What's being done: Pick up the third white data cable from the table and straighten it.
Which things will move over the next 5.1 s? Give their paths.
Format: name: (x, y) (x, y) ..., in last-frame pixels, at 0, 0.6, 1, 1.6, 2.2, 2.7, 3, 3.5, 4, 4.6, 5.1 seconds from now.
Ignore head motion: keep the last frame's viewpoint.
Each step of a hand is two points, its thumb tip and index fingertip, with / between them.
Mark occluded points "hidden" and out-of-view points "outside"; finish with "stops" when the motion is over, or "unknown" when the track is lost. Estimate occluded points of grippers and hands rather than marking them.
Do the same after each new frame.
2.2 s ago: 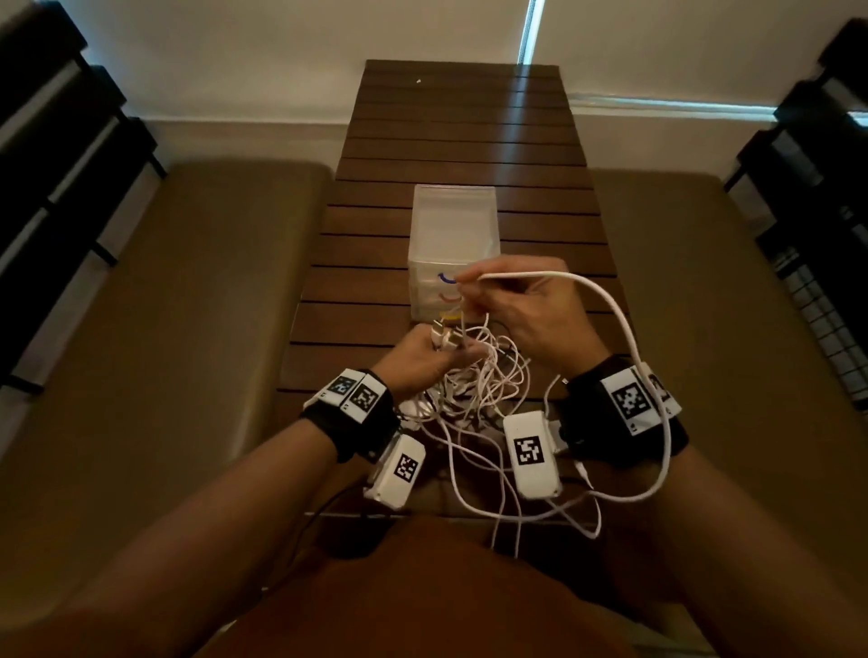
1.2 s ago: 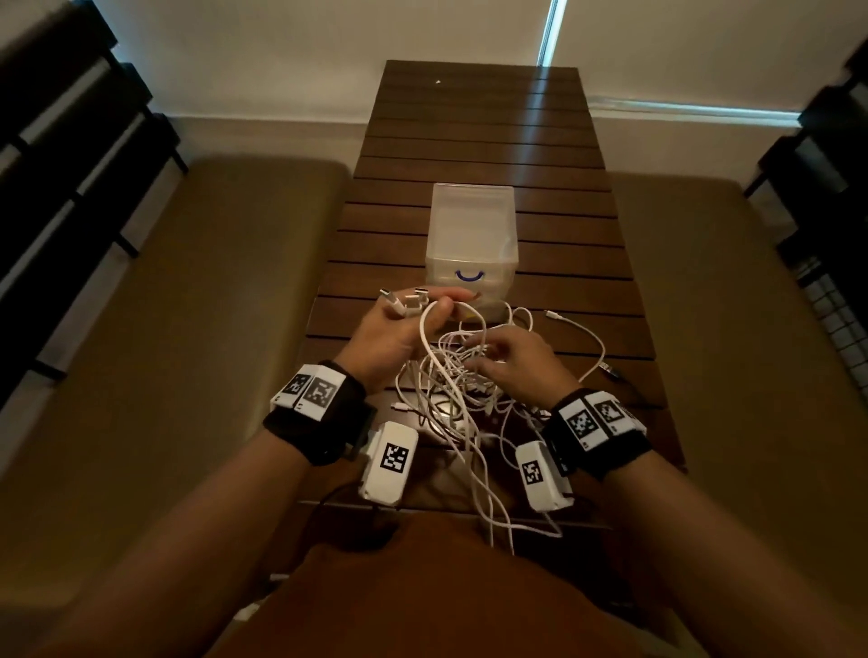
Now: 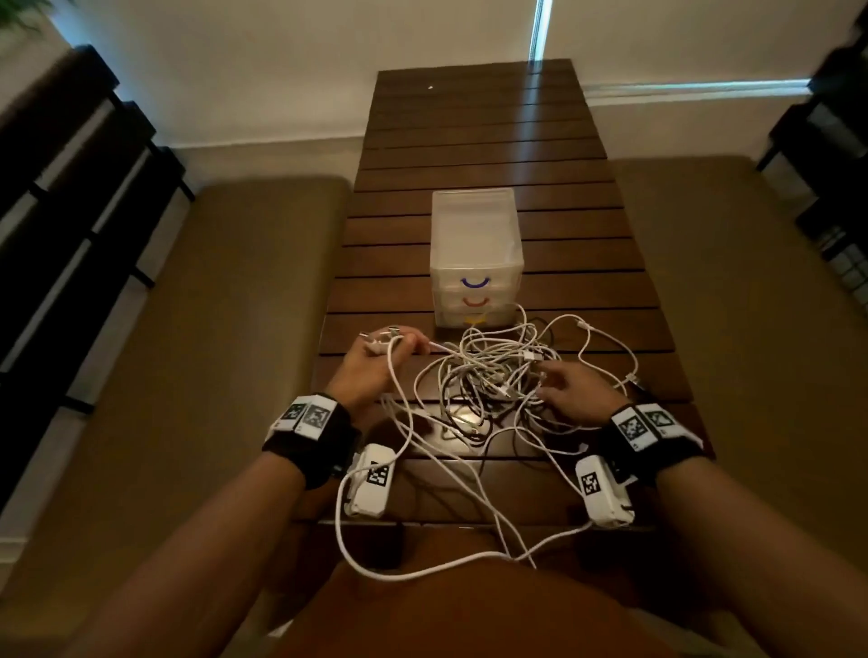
bunch of white data cables: (381, 343) (448, 361) (438, 329) (617, 408) (862, 506) (702, 472) (765, 488) (602, 460) (455, 352) (404, 337) (405, 347)
white data cable: (366, 468) (544, 331) (614, 495) (735, 580) hidden hidden hidden hidden hidden hidden hidden
left hand: (413, 337)/(426, 347) (475, 318)/(489, 355) (486, 325)/(467, 343) (654, 435)/(625, 443) outside (865, 475)/outside (787, 464)/(792, 522) (624, 414)/(642, 423) (428, 264)/(450, 294) (428, 338)/(424, 345) (430, 350)/(437, 351)
right hand: (534, 390)/(531, 376) (477, 315)/(465, 326) (643, 307)/(597, 277) (810, 466)/(796, 464) (720, 560)/(717, 541) outside (777, 526)/(757, 518) (630, 358)/(607, 391) (476, 348)/(464, 384) (534, 342)/(517, 347) (511, 366)/(527, 369)

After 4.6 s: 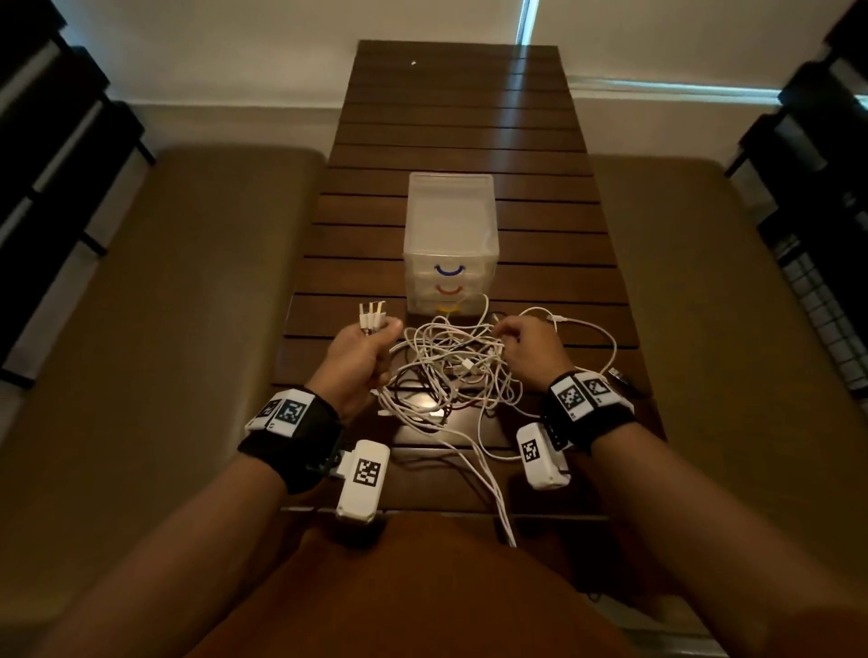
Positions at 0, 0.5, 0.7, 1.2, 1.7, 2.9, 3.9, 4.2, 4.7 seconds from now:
bunch of white data cables: (373, 323) (375, 333) (379, 329) (452, 357) (427, 305) (400, 266) (422, 291) (417, 303) (344, 277)
white data cable: (458, 364) (458, 364) (458, 364) (500, 292) (493, 309) (451, 309) (454, 319) (427, 319) (420, 305)
left hand: (399, 325)/(393, 332) (400, 338)/(407, 339) (404, 335)/(413, 336) (467, 379)/(472, 376) (456, 335)/(463, 310) (406, 251)/(426, 274) (459, 289)/(462, 314) (455, 318)/(456, 325) (375, 263)/(401, 272)
right hand: (505, 334)/(488, 338) (482, 356)/(497, 360) (471, 361)/(481, 368) (508, 230)/(504, 231) (502, 299)/(482, 286) (471, 333)/(474, 353) (453, 293)/(442, 289) (423, 293)/(412, 276) (485, 337)/(477, 347)

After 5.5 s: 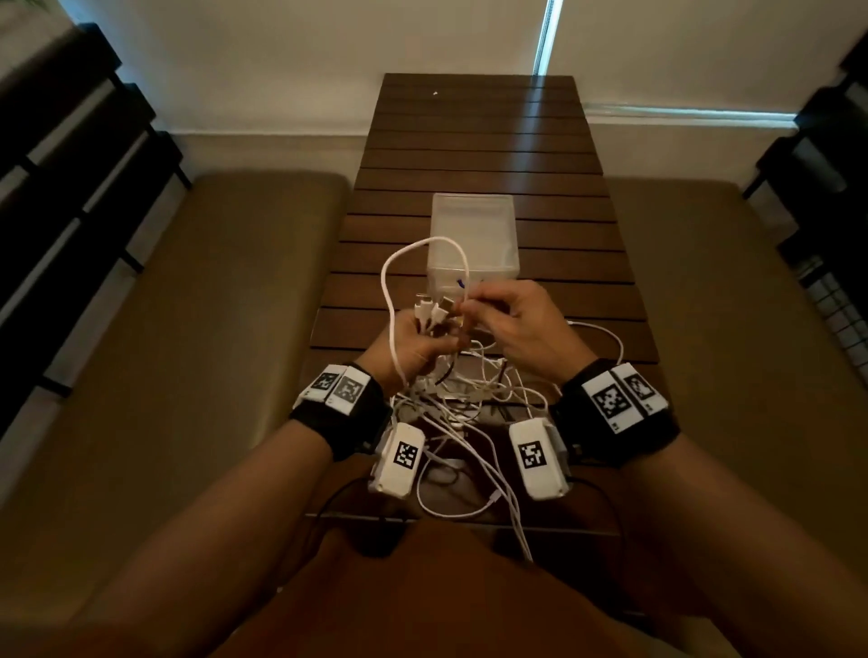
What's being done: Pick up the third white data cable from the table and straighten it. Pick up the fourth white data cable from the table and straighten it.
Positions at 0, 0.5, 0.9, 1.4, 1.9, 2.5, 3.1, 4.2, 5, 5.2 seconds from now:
bunch of white data cables: (431, 315) (435, 291) (422, 280) (399, 302) (429, 285) (524, 373) (633, 448) (692, 490) (590, 374) (517, 451)
white data cable: (404, 258) (396, 253) (372, 256) (553, 347) (493, 302) hidden hidden hidden hidden hidden
left hand: (466, 336)/(471, 328) (470, 298)/(476, 300) (458, 287)/(471, 291) (420, 310)/(433, 306) (453, 296)/(461, 292) (552, 268)/(529, 315) (710, 361)/(721, 387) (765, 402)/(745, 469) (609, 388)/(592, 401) (545, 379)/(558, 383)
right hand: (463, 302)/(448, 306) (472, 314)/(470, 283) (465, 338)/(450, 319) (535, 282)/(509, 301) (501, 308)/(487, 311) (509, 401)/(518, 424) (709, 560)/(723, 581) (666, 500)/(666, 461) (627, 375)/(613, 344) (524, 329)/(515, 356)

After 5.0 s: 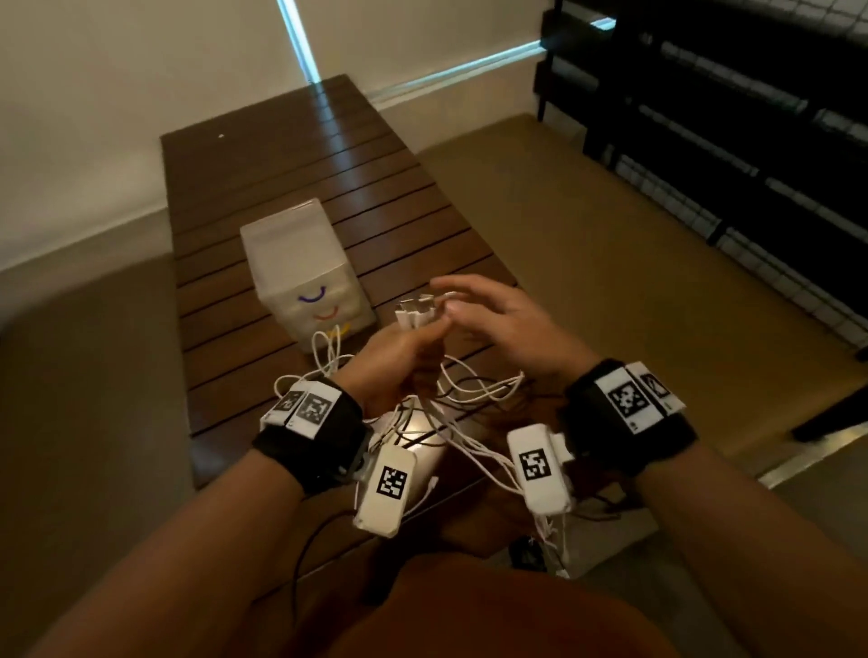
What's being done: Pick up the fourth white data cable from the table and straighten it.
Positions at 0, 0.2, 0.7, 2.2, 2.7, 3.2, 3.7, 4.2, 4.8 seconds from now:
bunch of white data cables: (423, 323) (396, 425) (284, 358) (266, 366) (234, 348) (285, 359) (230, 372) (203, 391) (263, 390)
white data cable: hidden hidden (341, 390) (306, 388) (347, 376) (359, 319) (304, 333) (306, 347) (296, 349)
tangled pile of white cables: (387, 400) (387, 400) (387, 400) (387, 400) (387, 400) (387, 400) (357, 389) (326, 411) (328, 405)
left hand: (451, 326)/(436, 345) (396, 347)/(407, 345) (318, 344)/(305, 366) (276, 346)/(295, 365) (224, 324)/(255, 334) (324, 350)/(324, 359) (264, 356)/(264, 374) (243, 372)/(252, 398) (306, 387)/(300, 409)
right hand: (447, 308)/(428, 286) (339, 312)/(351, 341) (315, 321)/(311, 337) (306, 392)/(317, 396) (372, 349)/(376, 354) (320, 308)/(307, 308) (471, 411)/(478, 393) (326, 406)/(348, 400) (302, 293)/(296, 306)

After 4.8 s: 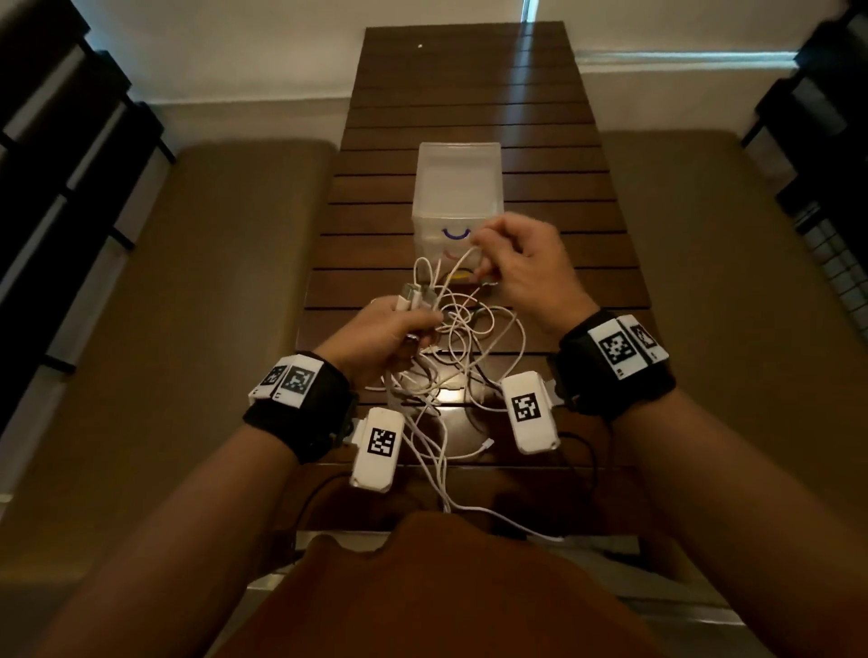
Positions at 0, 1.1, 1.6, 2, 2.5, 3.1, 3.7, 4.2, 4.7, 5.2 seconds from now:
bunch of white data cables: (410, 300) (421, 292) (430, 293) (463, 292) (696, 321) (728, 399) (849, 437) (822, 385) (741, 454) (745, 452)
white data cable: (458, 278) (457, 312) (462, 326) (594, 277) (688, 479) hidden hidden hidden hidden hidden
left hand: (442, 314)/(434, 331) (452, 298)/(450, 310) (460, 296)/(461, 315) (492, 306)/(496, 316) (716, 356)/(741, 366) outside outside (833, 414)/(846, 429) (812, 412)/(802, 434) (824, 408)/(811, 406)
right hand: (479, 230)/(468, 240) (452, 310)/(450, 308) (476, 301)/(465, 257) (617, 277)/(609, 291) (692, 472)/(730, 405) (677, 532)/(680, 572) (793, 469)/(823, 411) outside (836, 338)/(788, 350) outside/(809, 312)

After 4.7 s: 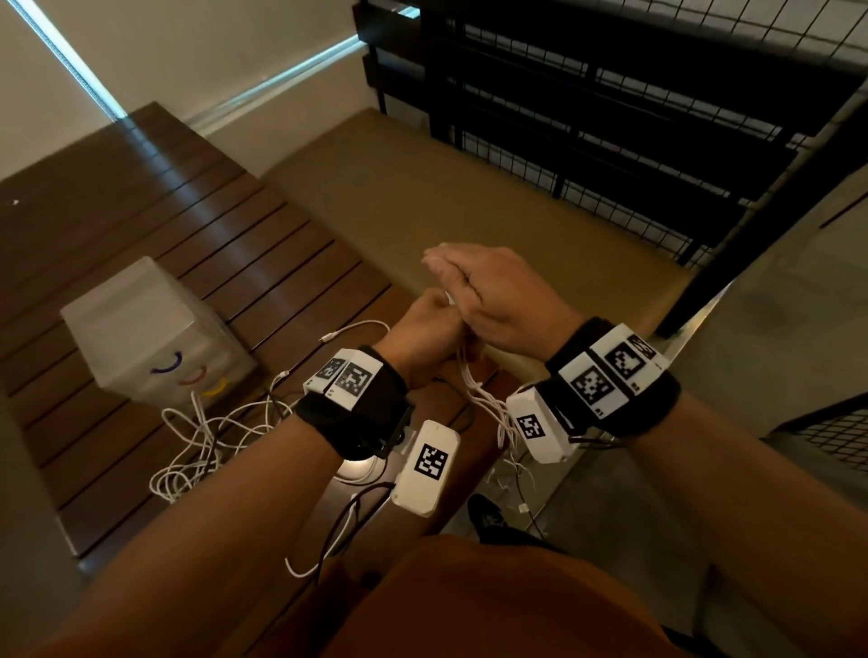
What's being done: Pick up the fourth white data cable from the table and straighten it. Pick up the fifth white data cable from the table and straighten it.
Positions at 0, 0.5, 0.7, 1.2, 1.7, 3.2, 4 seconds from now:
bunch of white data cables: (467, 369) (461, 371) (457, 352) (455, 353) (543, 358) (431, 453) (59, 526)
left hand: (479, 306)/(490, 322) (481, 298)/(466, 309) (468, 249)/(475, 276) (455, 279)/(435, 291) (588, 337)/(572, 357) (441, 376)/(450, 360) (95, 487)/(107, 517)
right hand: (433, 261)/(433, 280) (452, 229)/(416, 251) (456, 233)/(427, 226) (537, 343)/(540, 365) (583, 303)/(591, 311) (387, 358)/(371, 341) (110, 434)/(131, 456)

